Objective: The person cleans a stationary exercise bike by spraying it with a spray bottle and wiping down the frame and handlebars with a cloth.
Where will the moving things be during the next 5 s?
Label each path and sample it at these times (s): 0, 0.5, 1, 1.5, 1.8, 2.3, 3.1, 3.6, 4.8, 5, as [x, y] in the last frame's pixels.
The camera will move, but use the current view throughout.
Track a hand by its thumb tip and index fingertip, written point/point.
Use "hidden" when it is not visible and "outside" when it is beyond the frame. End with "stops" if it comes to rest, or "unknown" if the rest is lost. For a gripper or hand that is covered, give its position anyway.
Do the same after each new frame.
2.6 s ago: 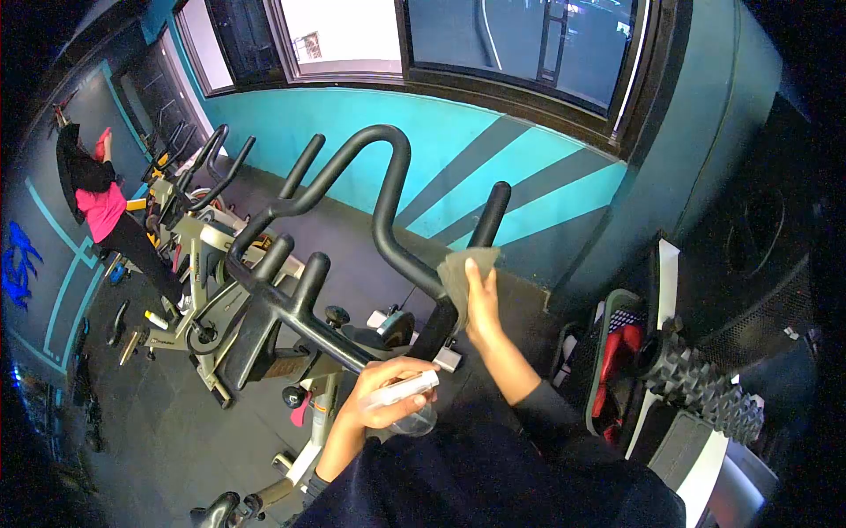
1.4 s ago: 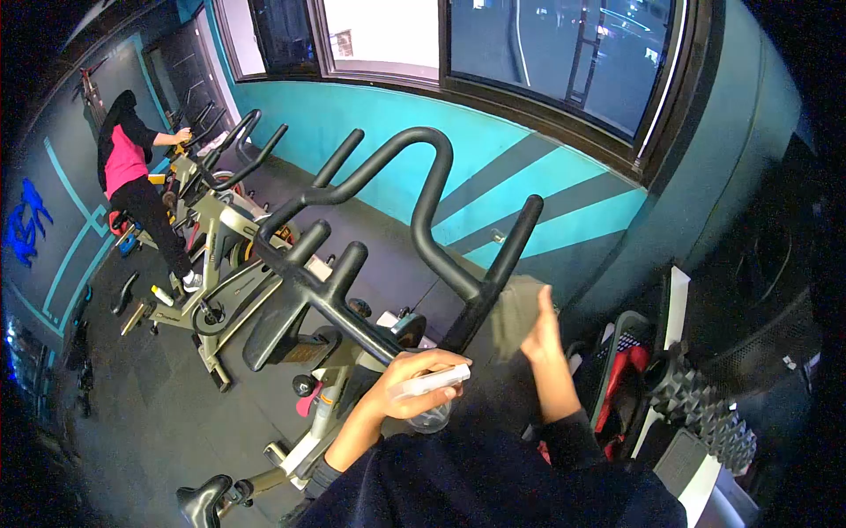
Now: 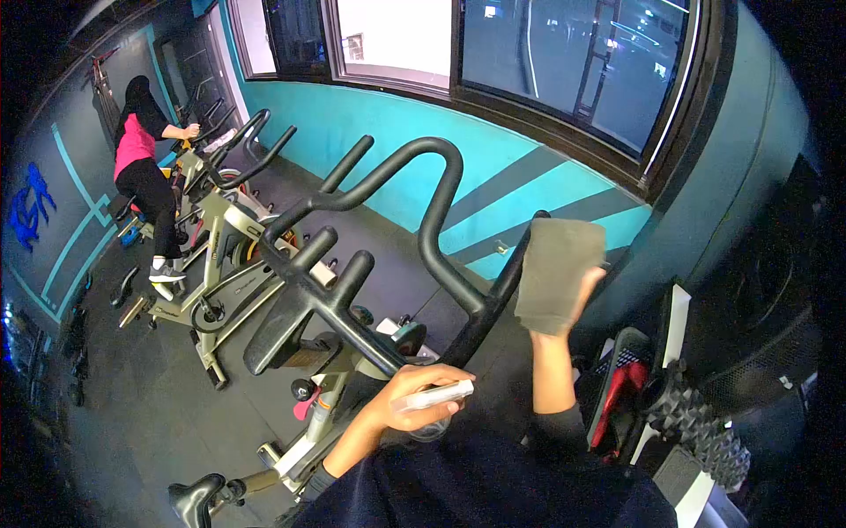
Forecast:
gray-green cleaning cloth: [558, 273] [444, 278] [434, 270] [433, 267] [434, 264] [442, 277] [425, 216] [438, 158] [431, 148] [440, 156]
right hand: [586, 267]/[559, 233] [439, 306]/[457, 260] [423, 275]/[445, 254] [425, 284]/[448, 258] [455, 283]/[452, 252] [430, 282]/[435, 263] [435, 181]/[431, 190] [426, 137]/[447, 139] [414, 142]/[430, 148] [430, 153]/[456, 141]

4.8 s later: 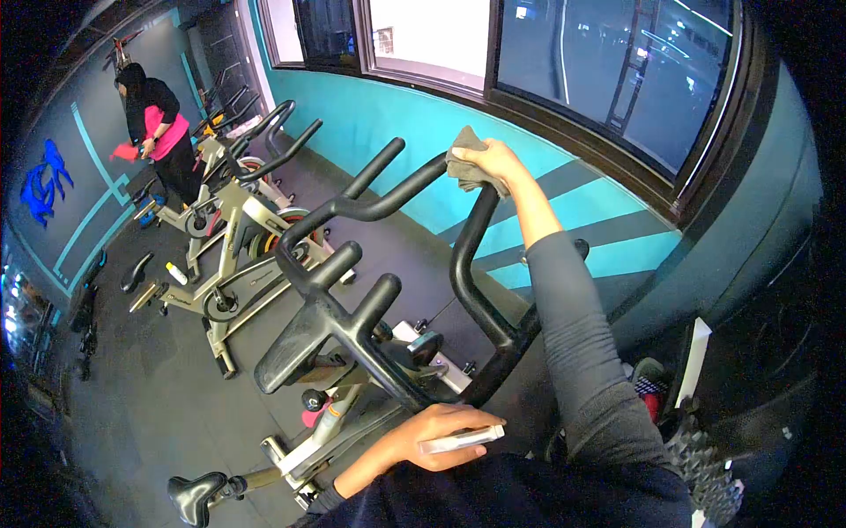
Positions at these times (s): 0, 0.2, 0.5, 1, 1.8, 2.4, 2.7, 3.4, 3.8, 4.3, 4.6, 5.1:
gray-green cleaning cloth: [468, 160] [476, 169] [477, 197] [466, 226] [595, 273] [475, 309] [460, 305] [465, 298] [459, 307] [467, 270] [478, 212] [458, 176]
right hand: [451, 153]/[466, 158] [466, 165]/[494, 153] [466, 192]/[497, 182] [445, 236]/[486, 214] [629, 268]/[605, 238] [466, 329]/[493, 297] [451, 302]/[485, 289] [457, 319]/[485, 286] [460, 298]/[485, 285] [479, 226]/[453, 238] [498, 177]/[493, 182] [440, 155]/[449, 145]

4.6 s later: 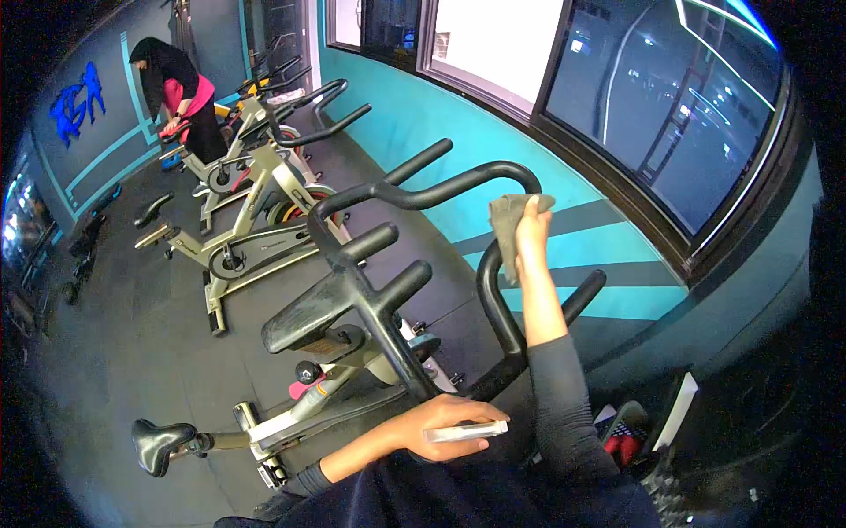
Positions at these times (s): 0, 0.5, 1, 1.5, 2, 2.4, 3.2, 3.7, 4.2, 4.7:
gray-green cleaning cloth: [510, 226] [500, 187] [457, 189] [495, 181] [508, 179] [513, 185] [478, 268] [583, 321] [652, 284] [620, 262]
clear spray bottle with white trigger: [464, 433] [464, 435] [466, 435] [467, 433] [460, 433] [457, 435] [451, 440] [447, 444] [476, 423] [479, 416]
left hand: [483, 442]/[503, 420] [483, 445]/[506, 422] [485, 445]/[506, 420] [485, 445]/[506, 417] [485, 441]/[503, 418] [489, 436]/[508, 412] [491, 435]/[506, 412] [495, 431]/[508, 409] [502, 424]/[510, 397] [503, 408]/[509, 384]
right hand: [536, 196]/[529, 201] [488, 164]/[498, 157] [407, 193]/[421, 189] [479, 151]/[499, 157] [500, 157]/[504, 172] [513, 181]/[528, 175] [485, 268]/[517, 246] [609, 322]/[589, 300] [623, 283]/[647, 258] [599, 263]/[613, 242]

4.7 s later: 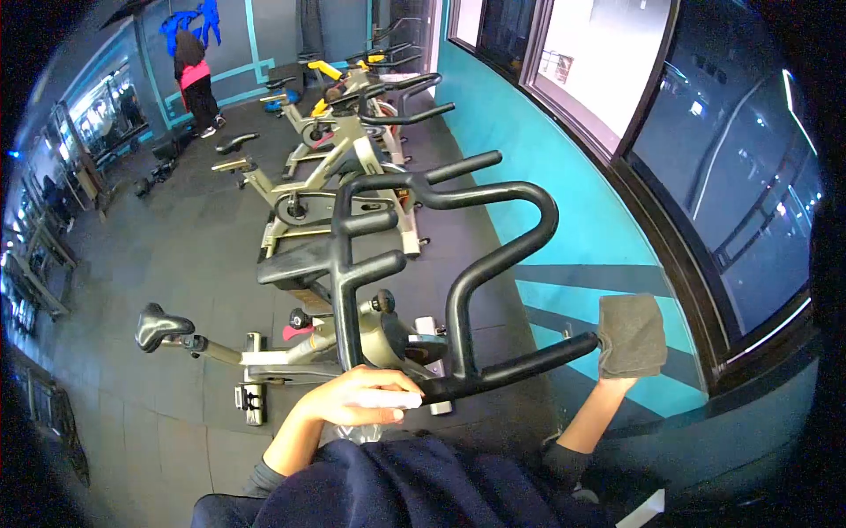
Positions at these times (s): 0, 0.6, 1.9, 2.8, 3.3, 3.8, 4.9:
gray-green cleaning cloth: [631, 335] [612, 325] [622, 238] [551, 203] [519, 226] [509, 219] [500, 203]
clear spray bottle with white trigger: [374, 409] [377, 406] [624, 334] [585, 258] [573, 262] [601, 190] [525, 196]
left hand: [401, 416]/[420, 397] [398, 423]/[420, 407] [697, 403]/[592, 305] [602, 250]/[573, 230] [588, 257]/[565, 241] [618, 184]/[576, 174] [518, 190]/[493, 174]
right hand: [608, 328]/[631, 310] [588, 315]/[603, 295] [607, 236]/[614, 218] [529, 212]/[525, 190] [507, 244]/[492, 221] [497, 219]/[484, 239] [501, 218]/[489, 206]

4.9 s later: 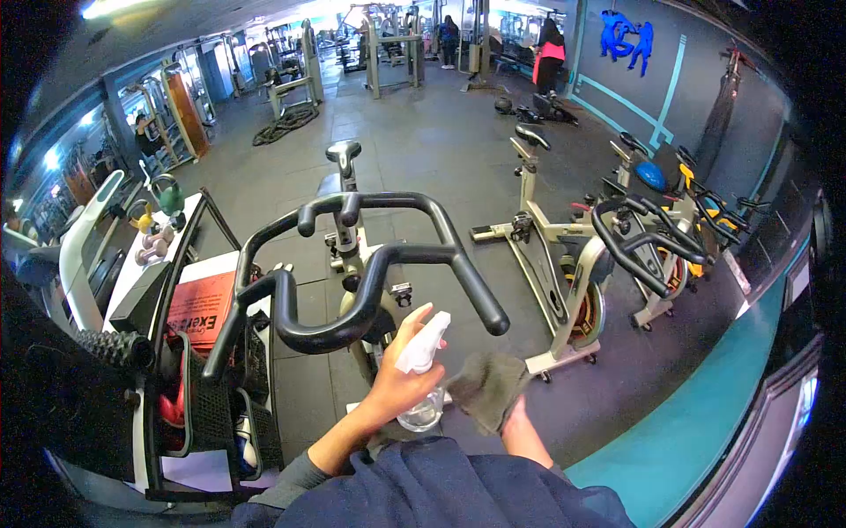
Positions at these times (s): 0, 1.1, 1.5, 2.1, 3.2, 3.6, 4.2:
gray-green cleaning cloth: [489, 388] [473, 303] [464, 280] [478, 313] [467, 290] [479, 301] [564, 282]
clear spray bottle with white trigger: [422, 374] [415, 373] [423, 348] [418, 345] [420, 354] stops
right hand: [460, 390]/[476, 370] [459, 281]/[473, 249] [450, 262]/[471, 233] [463, 281]/[473, 255] [456, 261]/[471, 245] [487, 269]/[463, 272] [583, 263]/[582, 229]

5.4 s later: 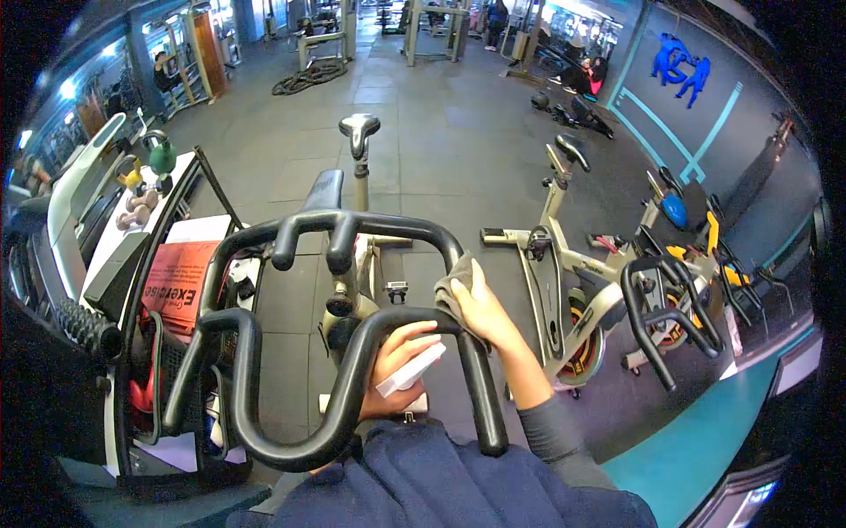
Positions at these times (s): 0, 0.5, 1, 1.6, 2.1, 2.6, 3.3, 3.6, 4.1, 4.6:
gray-green cleaning cloth: [456, 288] [429, 238] [463, 302] [421, 240] [410, 238] [460, 308] [440, 249] [445, 254] [461, 334] [490, 445]
clear spray bottle with white trigger: [408, 374] [409, 357] [410, 358] [412, 357] [411, 356] [412, 364] [413, 357] [408, 365] [394, 394] [401, 403]
left hand: [419, 378]/[437, 337] [419, 364]/[435, 322] [419, 362]/[432, 320] [424, 367]/[436, 320] [421, 362]/[437, 317] [422, 368]/[437, 320] [422, 365]/[440, 321] [420, 372]/[435, 326] [392, 407]/[412, 358] [406, 411]/[433, 373]
right hand: [453, 280]/[471, 258] [423, 229]/[421, 213] [460, 304]/[466, 285] [415, 220]/[411, 209] [394, 228]/[395, 218] [471, 297]/[463, 290] [430, 227]/[455, 206] [434, 236]/[445, 226] [472, 318]/[466, 318] [517, 418]/[486, 419]

